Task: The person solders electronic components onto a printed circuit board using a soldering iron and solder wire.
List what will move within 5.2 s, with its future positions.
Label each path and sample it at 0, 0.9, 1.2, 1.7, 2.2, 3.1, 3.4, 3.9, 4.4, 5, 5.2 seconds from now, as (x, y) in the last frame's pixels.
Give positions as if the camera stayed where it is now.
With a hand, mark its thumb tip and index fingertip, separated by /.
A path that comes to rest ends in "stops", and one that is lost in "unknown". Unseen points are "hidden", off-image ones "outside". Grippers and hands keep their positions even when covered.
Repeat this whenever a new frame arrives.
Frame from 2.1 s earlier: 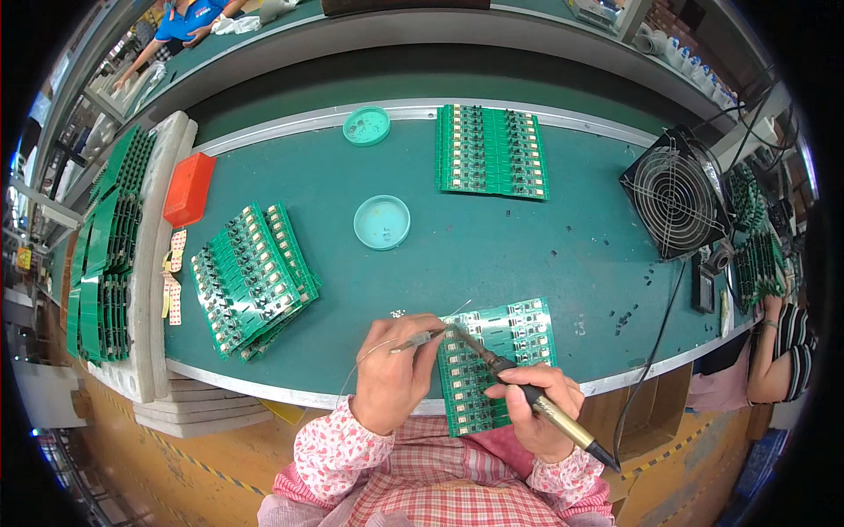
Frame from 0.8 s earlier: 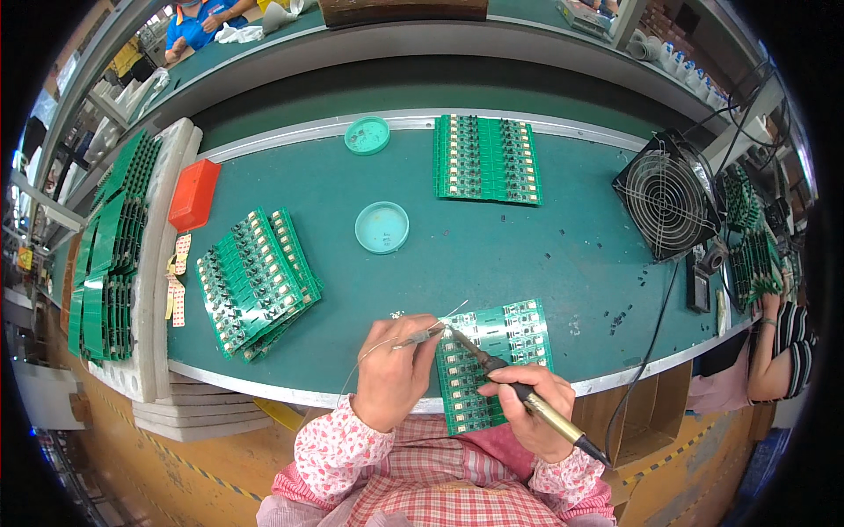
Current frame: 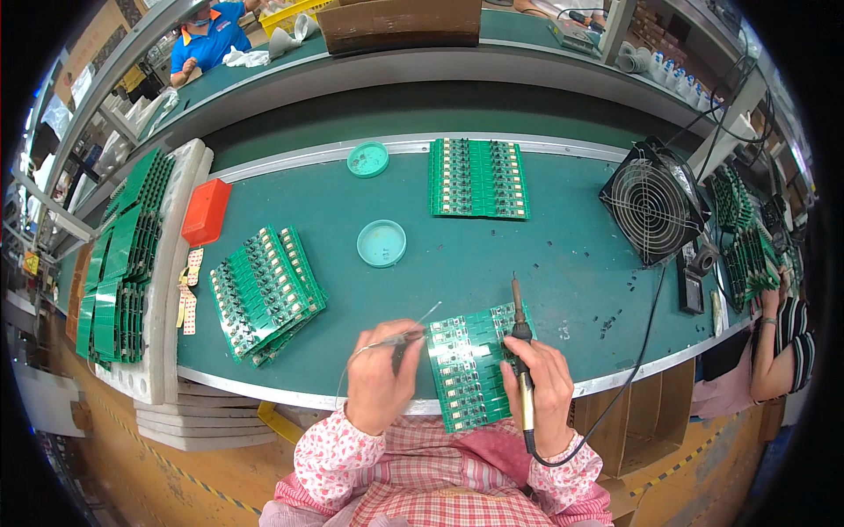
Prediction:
soldering iron with black and gold handle: (524, 362) (529, 359) (528, 359) (528, 358) (535, 343) (571, 370) (569, 371) (572, 374) (570, 373) (552, 379) (539, 381)
metal tweezers: (396, 341) (391, 355) (393, 353) (394, 353) (393, 350) (366, 362) (367, 366) (375, 360) (405, 351) stops
thin solder wire: (382, 341) (384, 353) (384, 352) (385, 352) (385, 351) (363, 360) (364, 363) (371, 359) (395, 349) stops
left hand: (417, 344)/(416, 332) (409, 355)/(407, 341) (410, 354)/(407, 341) (412, 355)/(408, 342) (411, 355)/(407, 342) (389, 364)/(386, 353) (387, 363)/(387, 352) (396, 359)/(397, 350) (424, 352)/(426, 339) stops
right hand: (507, 369)/(511, 342) (509, 348)/(504, 349) (510, 349)/(506, 347) (511, 349)/(507, 346) (535, 329)/(524, 333) (586, 367)/(572, 358) (583, 368)/(571, 360) (583, 368)/(572, 360) (579, 367)/(567, 360) (559, 378)/(551, 369) (534, 385)/(532, 369)

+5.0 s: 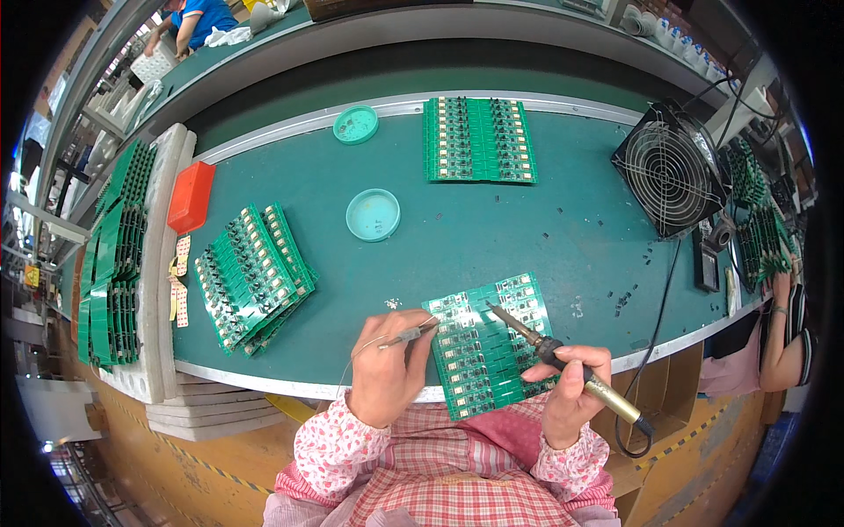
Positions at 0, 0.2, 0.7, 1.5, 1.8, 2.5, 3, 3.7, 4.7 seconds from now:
soldering iron with black and gold handle: (564, 364) (550, 367) (544, 366) (523, 372) (525, 371) (522, 370) (612, 373) (734, 295) (579, 371)
metal tweezers: (407, 336) (409, 335) (409, 334) (414, 336) (413, 336) (415, 337) (414, 332) (411, 323) (380, 335)
thin solder wire: (394, 333) (394, 333) (394, 335) (394, 336) (394, 336) (394, 337) (396, 333) (397, 325) (373, 334)
left hand: (426, 333)/(427, 321) (427, 332)/(428, 320) (428, 334)/(429, 321) (428, 334)/(430, 321) (430, 334)/(430, 322) (429, 334)/(431, 321) (428, 330)/(430, 320) (426, 326)/(427, 320) (403, 334)/(402, 322)
right hand: (573, 364)/(564, 351) (546, 372)/(543, 352) (535, 370)/(534, 353) (499, 366)/(500, 359) (501, 367)/(503, 360) (500, 368)/(499, 357) (614, 370)/(609, 358) (734, 276)/(733, 261) (567, 380)/(573, 359)

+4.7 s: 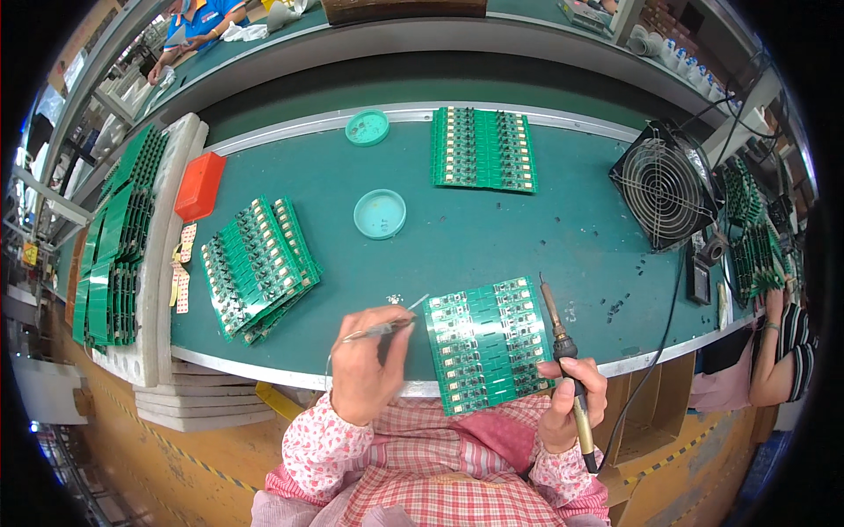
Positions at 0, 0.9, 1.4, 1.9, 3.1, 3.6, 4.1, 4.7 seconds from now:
soldering iron with black and gold handle: (571, 372) (555, 363) (556, 363) (553, 365) (537, 386) (531, 385) (527, 380) (520, 390)
metal tweezers: (380, 329) (365, 342) (367, 343) (404, 341) (408, 343) stops
thin solder wire: (373, 328) (361, 341) (362, 341) (391, 341) stops
left hand: (402, 330)/(401, 317) (386, 341)/(384, 331) (389, 341)/(388, 330) (423, 341)/(427, 330) stops
right hand: (559, 380)/(566, 360) (538, 361)/(548, 347) (539, 363)/(549, 349) (533, 362)/(544, 348) (533, 398)/(535, 375) (523, 390)/(523, 378) (510, 375)/(509, 370) (497, 384)/(502, 374)

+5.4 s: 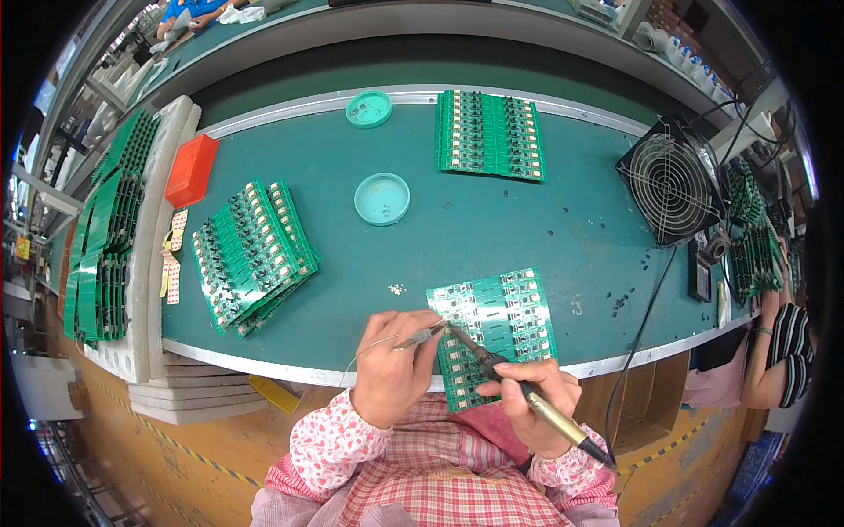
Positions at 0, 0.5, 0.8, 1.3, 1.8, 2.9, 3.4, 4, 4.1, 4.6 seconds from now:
soldering iron with black and gold handle: (526, 391) (529, 350) (519, 333) (531, 333) (534, 335) (549, 365) (538, 379) (536, 378) (536, 378) (531, 371)
green circuit board panel: (493, 340) (491, 340) (490, 328) (488, 323) (487, 323) (494, 322) stops
metal tweezers: (419, 337) (417, 334) (351, 325) (367, 332) (370, 335) (414, 328) stops
thin solder wire: (398, 336) (396, 335) (354, 324) (361, 330) (364, 334) (396, 328) stops
left hand: (433, 335)/(439, 323) (432, 334)/(434, 321) (382, 326)/(379, 314) (392, 335)/(391, 322) (394, 334)/(394, 322) (430, 328)/(436, 315) unknown
right hand: (495, 383)/(506, 371) (503, 360)/(517, 329) (495, 347)/(510, 308) (505, 341)/(524, 311) (510, 342)/(526, 315) (522, 360)/(540, 342) (523, 386)/(531, 368) (517, 382)/(527, 365) (517, 383)/(526, 367) (516, 366)/(519, 358)

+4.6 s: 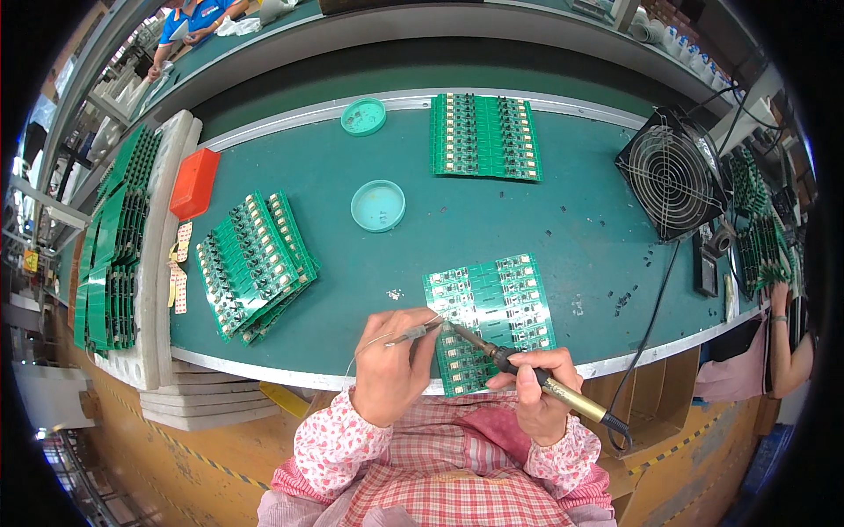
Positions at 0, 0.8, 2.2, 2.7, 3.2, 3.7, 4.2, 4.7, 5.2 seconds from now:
soldering iron with black and gold handle: (530, 373) (523, 387) (561, 333) (571, 338) (570, 339) (574, 344) (572, 348) (568, 377) (560, 377)
metal tweezers: (414, 332) (416, 331) (356, 345) (362, 341) (366, 343) (402, 341) (407, 343) stops
thin solder wire: (396, 333) (396, 334) (369, 337) (373, 335) (375, 336) (399, 338) (403, 340) stops
left hand: (430, 333)/(433, 319) (431, 332)/(433, 320) (387, 351)/(384, 337) (383, 341)/(381, 331) (385, 342)/(384, 332) (423, 343)/(425, 332) unknown
right hand: (514, 368)/(517, 360) (494, 378)/(501, 367) (535, 334)/(540, 327) (553, 330)/(554, 324) (553, 332)/(554, 323) (553, 338)/(562, 330) (551, 340)/(560, 331) (566, 377)/(564, 359) (554, 385)/(556, 364)

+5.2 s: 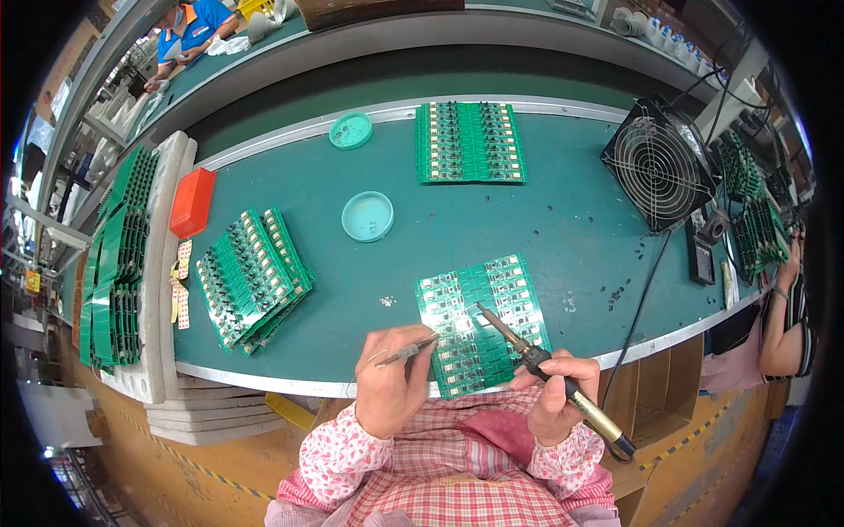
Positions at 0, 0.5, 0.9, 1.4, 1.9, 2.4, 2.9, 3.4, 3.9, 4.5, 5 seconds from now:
soldering iron with black and gold handle: (554, 374) (542, 380) (528, 378) (523, 389) (549, 385) (519, 348) (524, 335) (526, 336) (549, 349) (546, 355) (546, 382)
metal tweezers: (407, 350) (409, 351) (410, 352) (413, 351) (412, 350) (382, 347) (355, 345) (361, 348) (395, 346) (404, 347) (405, 346)
thin solder wire: (402, 347) (401, 346) (401, 347) (402, 346) (402, 347) (387, 343) (362, 341) (368, 342) (391, 344) (399, 343) (400, 342)
left hand: (424, 348)/(426, 335) (426, 347)/(427, 334) (426, 349)/(428, 336) (429, 348)/(430, 336) (428, 348)/(430, 335) (405, 345)/(403, 332) (378, 345)/(374, 334) (380, 346)/(378, 335) (414, 345)/(414, 333) (421, 345)/(424, 331) (424, 344)/(426, 331)
right hand: (547, 381)/(549, 361) (524, 375)/(524, 368) (502, 373)/(508, 369) (496, 380)/(505, 373) (525, 379)/(531, 369) (491, 367)/(501, 331) (497, 349)/(511, 314) (500, 349)/(512, 316) (523, 349)/(539, 329) (522, 352)/(536, 335) (523, 387)/(535, 368)

